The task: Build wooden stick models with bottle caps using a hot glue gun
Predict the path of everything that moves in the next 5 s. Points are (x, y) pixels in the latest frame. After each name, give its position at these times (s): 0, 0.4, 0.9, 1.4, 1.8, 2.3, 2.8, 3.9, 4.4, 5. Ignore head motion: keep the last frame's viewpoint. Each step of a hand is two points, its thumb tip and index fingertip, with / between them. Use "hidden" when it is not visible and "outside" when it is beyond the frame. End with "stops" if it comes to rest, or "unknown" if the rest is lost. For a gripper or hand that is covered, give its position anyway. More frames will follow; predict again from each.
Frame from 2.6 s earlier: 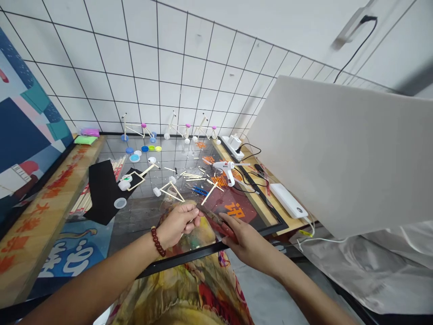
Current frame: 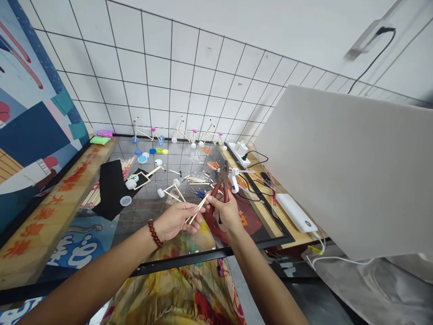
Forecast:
red-handled pliers: (223, 184) (221, 185) (238, 181) (212, 173) (218, 171) (212, 170) (227, 168) (226, 167) (216, 174) (225, 172)
pair of wooden sticks: (198, 209) (197, 209) (197, 185) (188, 165) (192, 171) (196, 172) (198, 192) (203, 182) (193, 174) (202, 184)
left hand: (204, 208)/(206, 212) (204, 209)/(204, 214) (200, 187)/(200, 186) (189, 157)/(188, 157) (191, 163)/(192, 162) (203, 173)/(201, 172) (213, 189)/(207, 191) (209, 184)/(205, 190) (200, 171)/(198, 178) (211, 182)/(206, 190)
right hand: (207, 197)/(213, 187) (207, 199)/(213, 187) (217, 184)/(228, 179) (198, 182)/(205, 174) (198, 185)/(208, 173) (204, 179)/(205, 173) (211, 176)/(218, 169) (210, 178)/(216, 171) (204, 184)/(208, 177) (210, 177)/(216, 172)

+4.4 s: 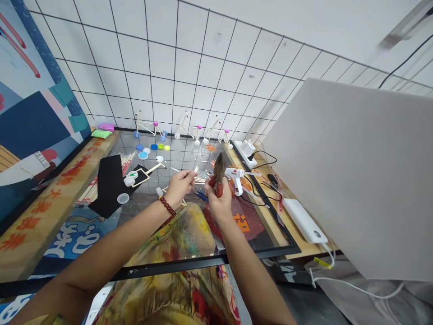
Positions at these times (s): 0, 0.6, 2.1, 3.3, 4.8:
red-handled pliers: (218, 175) (228, 173) (257, 176) (201, 185) (209, 176)
pair of wooden sticks: (193, 173) (202, 184) (206, 176) (182, 186) (192, 185)
left hand: (201, 171)/(199, 178) (212, 184)/(206, 192) (193, 181)/(194, 180) (188, 176)/(188, 174) (196, 186)/(195, 193)
right hand: (205, 185)/(210, 178) (211, 178)/(219, 173) (223, 179)/(235, 175) (186, 203)/(195, 184) (201, 190)/(206, 180)

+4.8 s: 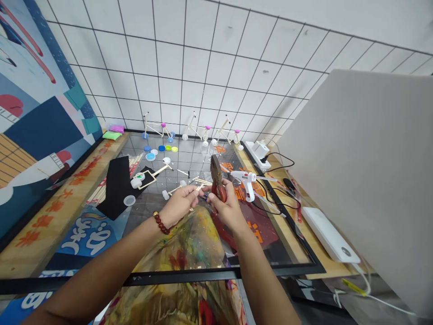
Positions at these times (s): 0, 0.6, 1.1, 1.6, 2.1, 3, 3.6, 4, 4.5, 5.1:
red-handled pliers: (217, 180) (204, 189) (201, 191) (200, 193) (198, 196) (200, 195) (203, 194) (208, 197) (214, 192) (227, 199)
pair of wooden sticks: (198, 190) (185, 175) (182, 177) (182, 177) (181, 180) (180, 180) (183, 182) (188, 185) (191, 188) (191, 184)
left hand: (203, 191)/(201, 197) (187, 177)/(190, 181) (183, 178)/(188, 183) (180, 179)/(186, 184) (181, 182)/(180, 192) (181, 182)/(180, 192) (186, 181)/(185, 192) (191, 187)/(194, 193) (196, 189)/(197, 193) (196, 182)/(196, 188)
right hand: (208, 195)/(214, 184) (207, 211)/(203, 199) (206, 213)/(200, 201) (205, 217)/(198, 200) (204, 220)/(200, 203) (207, 217)/(197, 201) (205, 204)/(201, 201) (214, 205)/(207, 203) (226, 200)/(218, 192) (222, 215)/(219, 205)

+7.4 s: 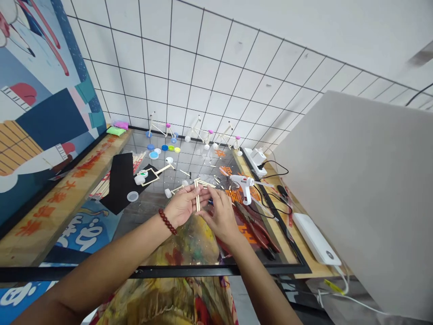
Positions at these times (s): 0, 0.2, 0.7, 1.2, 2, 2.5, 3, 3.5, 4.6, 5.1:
pair of wooden sticks: (198, 196) (194, 195) (196, 197) (202, 213) (201, 192) stops
small blue-handled snips: (215, 205) (215, 205) (223, 194) (223, 202) (218, 193) (216, 198) stops
left hand: (204, 189)/(202, 189) (201, 188)/(200, 188) (204, 192)/(206, 191) (217, 207)/(214, 209) (208, 194)/(206, 194) (205, 194)/(207, 194) (204, 195)/(208, 196) (203, 195)/(208, 196) (207, 195)/(207, 195) (207, 197)/(208, 197)
right hand: (198, 209)/(206, 184) (206, 207)/(212, 189) (223, 197)/(223, 193) (212, 202)/(211, 201) (217, 197)/(211, 195) (213, 201)/(211, 204) (214, 201)/(212, 208) (215, 201)/(215, 210) (217, 197)/(215, 203) (215, 200)/(214, 208)

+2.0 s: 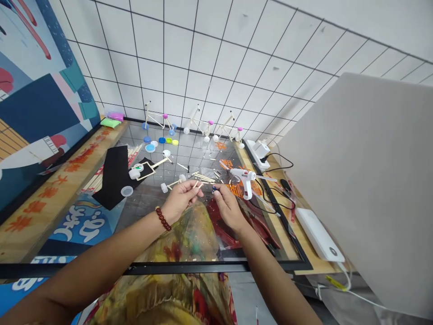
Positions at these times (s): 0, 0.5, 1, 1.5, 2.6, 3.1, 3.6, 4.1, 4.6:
pair of wooden sticks: (197, 187) (198, 188) (199, 189) (200, 190) (200, 188) (199, 190) (195, 197) (197, 207) (201, 210)
left hand: (205, 189)/(203, 189) (202, 189)/(204, 189) (200, 190)/(205, 190) (199, 190)/(205, 191) (204, 190)/(204, 190) (204, 192)/(205, 192) (205, 191)/(205, 190) (210, 200)/(209, 202) (214, 205)/(213, 210)
right hand: (214, 192)/(209, 190) (211, 196)/(209, 199) (211, 197)/(209, 203) (212, 196)/(213, 205) (215, 192)/(213, 198) (212, 196)/(211, 203) (216, 196)/(218, 196) (212, 199)/(201, 191) (209, 195)/(207, 194)

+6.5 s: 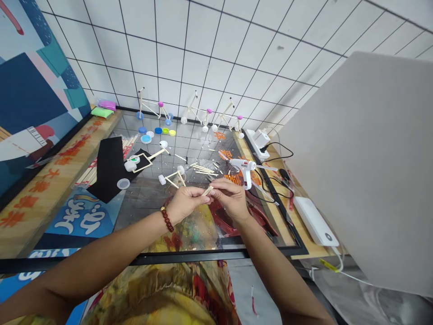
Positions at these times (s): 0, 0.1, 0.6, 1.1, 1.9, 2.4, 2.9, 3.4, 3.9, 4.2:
pair of wooden sticks: (206, 192) (207, 192) (207, 195) (214, 190) (187, 214) (186, 213) (182, 215) (186, 219) stops
left hand: (215, 201)/(213, 197) (213, 199)/(212, 196) (215, 199)/(212, 206) (207, 193)/(208, 202) unknown
right hand: (210, 191)/(210, 188) (210, 191)/(209, 188) (210, 192)/(207, 190) (213, 186)/(212, 189) (197, 213)/(194, 211) (194, 210)/(189, 208) (193, 210)/(189, 210) (194, 208)/(196, 205) (185, 198)/(192, 188) (181, 192)/(189, 182)

